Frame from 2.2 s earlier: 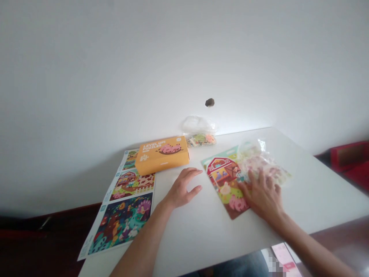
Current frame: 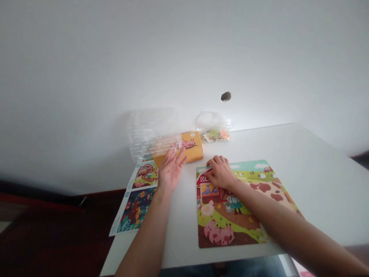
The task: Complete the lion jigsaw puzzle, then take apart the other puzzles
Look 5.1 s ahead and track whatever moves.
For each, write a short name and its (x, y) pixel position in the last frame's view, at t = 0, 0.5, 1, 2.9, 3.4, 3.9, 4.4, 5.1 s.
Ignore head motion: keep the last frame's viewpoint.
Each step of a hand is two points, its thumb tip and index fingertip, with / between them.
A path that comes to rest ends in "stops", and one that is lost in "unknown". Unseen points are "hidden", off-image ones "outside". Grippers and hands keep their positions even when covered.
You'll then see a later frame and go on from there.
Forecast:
translucent plastic bag: (155, 134) (173, 145) stops
stack of puzzle pieces: hidden hidden (206, 166) (201, 165) (192, 162) (193, 162) (196, 170) (198, 173)
left hand: (175, 157)/(175, 149) (193, 163)/(188, 151) (205, 173)/(203, 169) (202, 166)/(199, 172) (192, 160)/(192, 165) (192, 160)/(192, 166) (195, 169)/(192, 176) (203, 178)/(204, 173)
right hand: (205, 172)/(208, 166) (209, 170)/(209, 165) (209, 166)/(206, 162) (207, 166)/(202, 158) (199, 186)/(205, 179) (202, 179)/(205, 178) (204, 174)/(206, 175) (206, 192)/(200, 163)

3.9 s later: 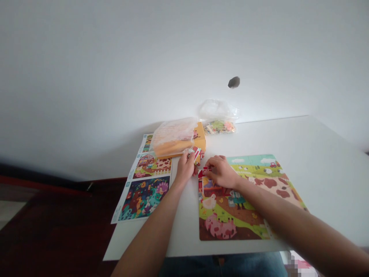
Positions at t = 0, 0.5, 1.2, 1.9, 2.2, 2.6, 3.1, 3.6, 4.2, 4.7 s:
stack of puzzle pieces: (195, 155) (199, 163) (201, 166) (200, 160) (202, 162) (201, 162) (203, 166) stops
left hand: (194, 153)/(195, 159) (198, 162)/(195, 169) (206, 172)/(207, 166) (203, 162)/(203, 155) (204, 166)/(204, 162) (202, 159)/(203, 153) (206, 161)/(206, 156) (208, 159)/(206, 159) (209, 160)/(211, 162) (211, 165)/(210, 162)
right hand: (205, 173)/(208, 171) (207, 167)/(209, 169) (208, 185)/(204, 156) (208, 174)/(208, 148) (208, 175)/(208, 149) (212, 163)/(214, 145) (213, 168)/(222, 176) (209, 176)/(219, 181) (213, 168)/(216, 172) (215, 161)/(214, 163)

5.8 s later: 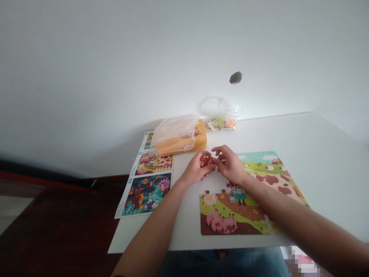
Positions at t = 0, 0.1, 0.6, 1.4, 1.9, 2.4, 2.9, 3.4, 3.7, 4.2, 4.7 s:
stack of puzzle pieces: (206, 161) (204, 160) (203, 160) (203, 160) (204, 162) (202, 166) (203, 163) (201, 162) (199, 161) (198, 159) (203, 161)
left hand: (217, 166)/(211, 157) (213, 161)/(207, 156) (212, 160)/(206, 154) (210, 160)/(205, 153) (212, 162)/(208, 159) (207, 156)/(208, 159) (206, 163)/(206, 152) (205, 161)/(203, 156) (201, 158)/(201, 153) (202, 158)/(203, 152) (208, 157)/(207, 152)
right hand: (216, 159)/(213, 153) (213, 167)/(211, 164) (211, 212)/(210, 199) (213, 197)/(207, 196) (214, 196)/(207, 191) (211, 168)/(209, 165) (222, 204)/(215, 185) (219, 190)/(220, 186) (212, 205)/(206, 184) (209, 176)/(211, 169) (220, 167)/(209, 156)

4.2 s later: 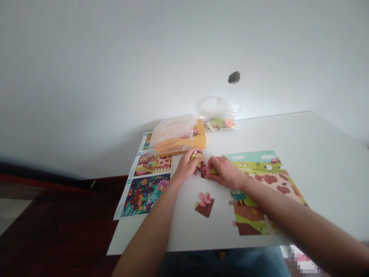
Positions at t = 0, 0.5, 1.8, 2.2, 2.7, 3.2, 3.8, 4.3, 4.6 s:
stack of puzzle pieces: (197, 159) (202, 161) (200, 160) (203, 165) (207, 163) (206, 163) (207, 163) stops
left hand: (201, 158)/(202, 152) (206, 157)/(206, 152) (202, 155)/(199, 147) (205, 156)/(208, 155) (213, 161)/(209, 156) (212, 159)/(209, 155) (213, 160)/(210, 157) (213, 160)/(210, 156) (215, 161)/(213, 157)
right hand: (208, 176)/(210, 169) (218, 167)/(207, 155) (206, 218)/(200, 199) (208, 165)/(211, 163) (225, 147)/(227, 153) (225, 155)/(225, 158) (227, 165)/(226, 160) (233, 163)/(228, 156) (232, 165)/(228, 158)

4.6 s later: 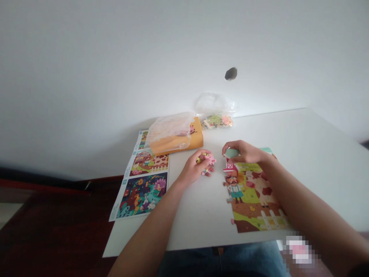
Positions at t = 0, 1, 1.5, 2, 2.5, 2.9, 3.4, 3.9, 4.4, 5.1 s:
farm jigsaw puzzle: (259, 187) (259, 187) (259, 187) (244, 183) (231, 182) (236, 185) stops
stack of puzzle pieces: (207, 162) (208, 160) (208, 161) (201, 152) (197, 151) (195, 151) (203, 156) stops
left hand: (213, 159)/(211, 155) (217, 167)/(213, 151) (215, 163)/(211, 150) (208, 156)/(200, 142) (203, 154)/(196, 141) (200, 151)/(192, 141) (203, 152)/(205, 146) (201, 149)/(201, 147) stops
right hand: (230, 162)/(225, 155) (212, 155)/(209, 150) (223, 157)/(217, 142) (218, 177)/(218, 153) (206, 184)/(209, 172) (207, 184)/(209, 177) (213, 160)/(217, 155) (210, 215)/(193, 199) (211, 223)/(203, 205) (219, 205)/(209, 215)

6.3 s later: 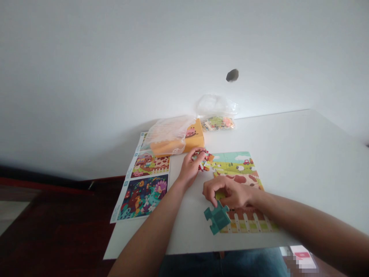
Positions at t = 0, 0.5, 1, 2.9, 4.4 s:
translucent plastic bag: (171, 135) (171, 135) (171, 135) (170, 119) hidden
stack of puzzle pieces: (203, 159) (206, 162) (208, 164) (167, 120) hidden
left hand: (205, 153)/(205, 150) (208, 158)/(209, 153) (211, 159)/(210, 152) (153, 101)/(156, 113) unknown
right hand: (222, 206)/(220, 211) (213, 188)/(214, 184) (219, 158)/(218, 154) (222, 158)/(217, 155) (221, 167)/(225, 152)

